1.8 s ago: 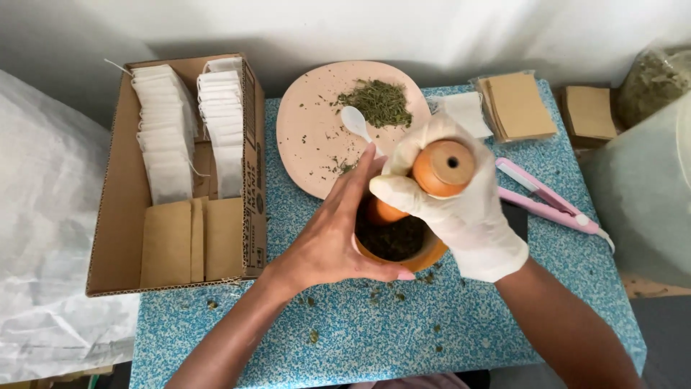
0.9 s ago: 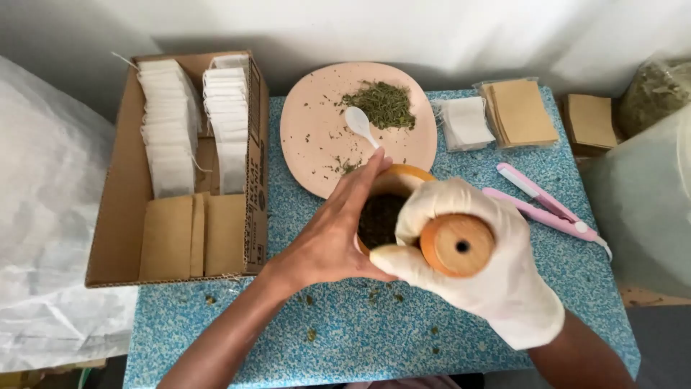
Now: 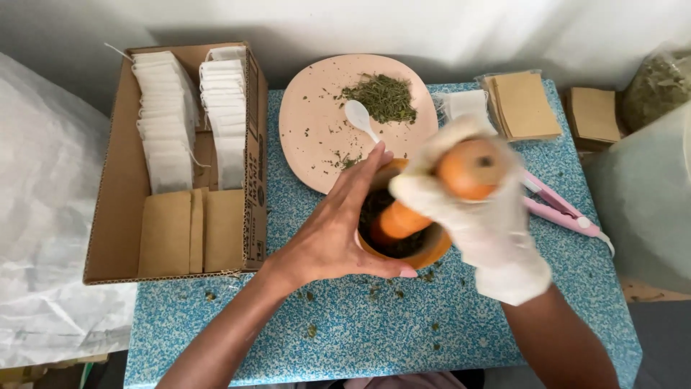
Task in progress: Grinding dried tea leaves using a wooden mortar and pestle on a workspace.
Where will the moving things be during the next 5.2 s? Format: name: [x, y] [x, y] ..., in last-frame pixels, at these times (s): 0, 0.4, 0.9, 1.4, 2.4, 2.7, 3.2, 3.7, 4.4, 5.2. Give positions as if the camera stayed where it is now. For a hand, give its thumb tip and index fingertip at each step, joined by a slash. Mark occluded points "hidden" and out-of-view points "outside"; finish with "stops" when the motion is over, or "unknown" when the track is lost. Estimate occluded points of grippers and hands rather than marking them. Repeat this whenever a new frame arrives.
wooden pestle: [434, 194] [415, 186] [431, 184] [432, 193] [448, 190] [436, 186] [430, 175] [442, 192] [429, 207] [420, 184]
right hand: [399, 184]/[421, 172] [379, 171]/[403, 156] [389, 192]/[413, 167] [389, 206]/[412, 176] [414, 178]/[436, 158] [409, 179]/[427, 153] [403, 167]/[427, 132] [386, 195]/[414, 174] [375, 219]/[396, 202] [386, 171]/[416, 157]

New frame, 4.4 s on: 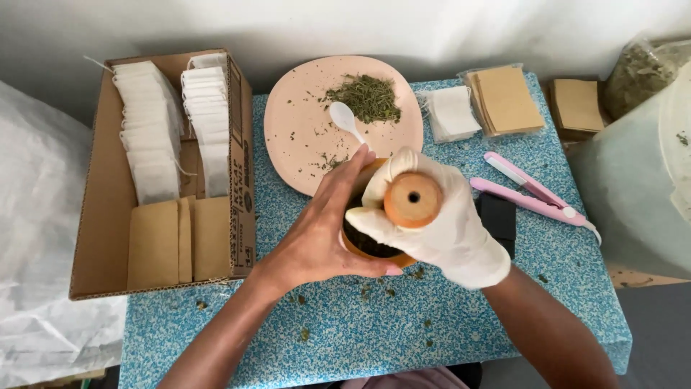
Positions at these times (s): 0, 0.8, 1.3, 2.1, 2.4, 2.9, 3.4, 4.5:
wooden pestle: [408, 203] [399, 181] [406, 194] [417, 185] [418, 177] [402, 175] [400, 181] [407, 182]
right hand: [356, 217]/[375, 200] [365, 169]/[395, 154] [374, 187]/[390, 175] [363, 193]/[383, 175] [354, 183]/[379, 163] [349, 165]/[379, 150] [366, 165]/[387, 149] [356, 180]/[384, 165]

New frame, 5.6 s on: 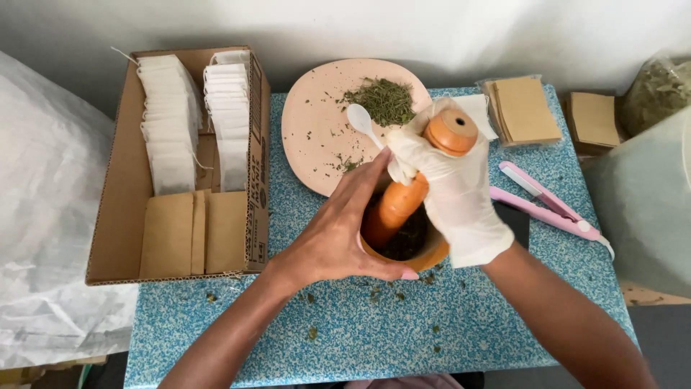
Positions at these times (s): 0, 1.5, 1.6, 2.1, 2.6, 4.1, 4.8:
wooden pestle: [413, 182] [456, 213] [475, 215] [432, 191] [418, 176] [439, 162] [426, 187]
left hand: [411, 280]/[386, 150] [394, 295]/[396, 156] [389, 289]/[396, 159] [398, 291]/[382, 167] [397, 291]/[380, 163] [407, 291]/[375, 164] [401, 287]/[381, 157]
right hand: [391, 140]/[414, 145] [425, 181]/[452, 178] [432, 186]/[463, 188] [411, 145]/[438, 145] [402, 122]/[427, 126] [400, 133]/[424, 133] [403, 147]/[424, 150]

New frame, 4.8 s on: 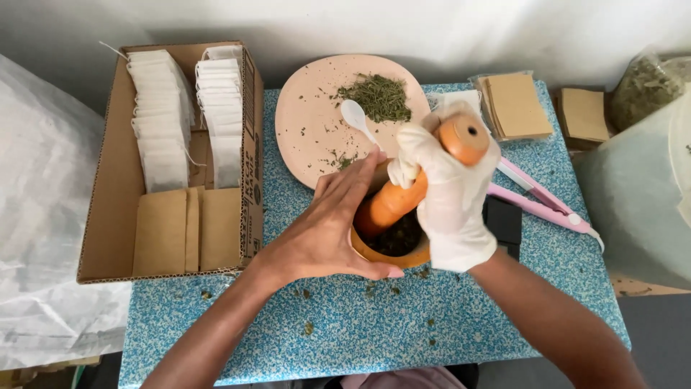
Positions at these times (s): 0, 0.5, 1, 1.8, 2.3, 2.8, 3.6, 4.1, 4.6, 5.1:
wooden pestle: [419, 182] [402, 170] [433, 183] [425, 160] [444, 175] [443, 178] [439, 172] [434, 180] [408, 191] [402, 179]
left hand: [394, 281]/[375, 153] [393, 283]/[383, 173] [389, 283]/[366, 154] [392, 281]/[372, 153] [391, 282]/[368, 154] [391, 283]/[371, 156] stops
right hand: [397, 142]/[417, 145] [356, 148]/[380, 152] [394, 157]/[416, 157] [399, 120]/[423, 120] [406, 131]/[435, 129] [399, 158]/[430, 150] [394, 153]/[421, 150] [393, 163]/[419, 148] [379, 172]/[396, 158] [374, 154]/[388, 151]

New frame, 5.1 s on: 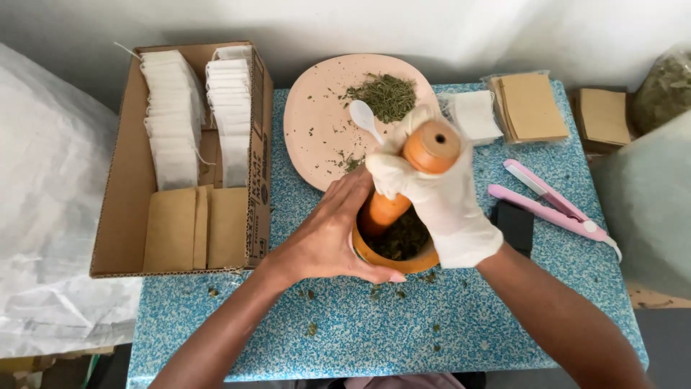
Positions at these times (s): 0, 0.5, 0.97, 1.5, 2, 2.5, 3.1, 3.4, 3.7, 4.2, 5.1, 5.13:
wooden pestle: [407, 180] [445, 187] [458, 202] [428, 194] [427, 171] [422, 176] [445, 192] [412, 174] [438, 197] [413, 174] [430, 167] [425, 163]
left hand: [397, 283]/[379, 158] [397, 285]/[379, 156] [396, 283]/[379, 155] [396, 284]/[378, 158] [398, 283]/[377, 157] [400, 284]/[373, 160] [407, 292]/[385, 155] [410, 280]/[381, 147] [403, 282]/[378, 146] [406, 281]/[376, 141] [406, 281]/[383, 146] [406, 281]/[381, 145]
right hand: [379, 155]/[393, 151] [428, 153]/[454, 147] [419, 177]/[446, 177] [379, 185]/[394, 179] [380, 145]/[410, 136] [379, 148]/[411, 153] [385, 177]/[419, 175] [381, 130]/[409, 131] [389, 162]/[420, 166] [376, 127]/[407, 127] [398, 127]/[427, 133] [391, 121]/[424, 127]

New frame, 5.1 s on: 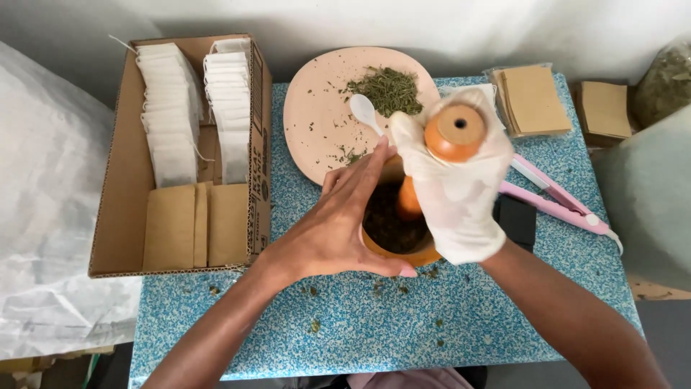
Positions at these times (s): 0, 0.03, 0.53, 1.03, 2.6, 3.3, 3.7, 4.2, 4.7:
wooden pestle: [435, 162] [430, 158] [449, 177] [425, 178] [432, 180] [421, 182] [455, 182] [436, 193] [428, 183]
left hand: [410, 277]/[386, 141] [410, 278]/[384, 140] [407, 278]/[381, 140] [409, 276]/[381, 142] [407, 280]/[384, 145] [405, 279]/[395, 157] [404, 280]/[381, 145] [404, 282]/[380, 149] [412, 277]/[385, 142]
right hand: [402, 122]/[432, 128] [395, 116]/[429, 121] [404, 140]/[435, 140] [387, 132]/[415, 134] [414, 160]/[438, 134] [361, 188]/[388, 174] [389, 188]/[411, 173] [424, 163]/[440, 146] [435, 160]/[445, 140]

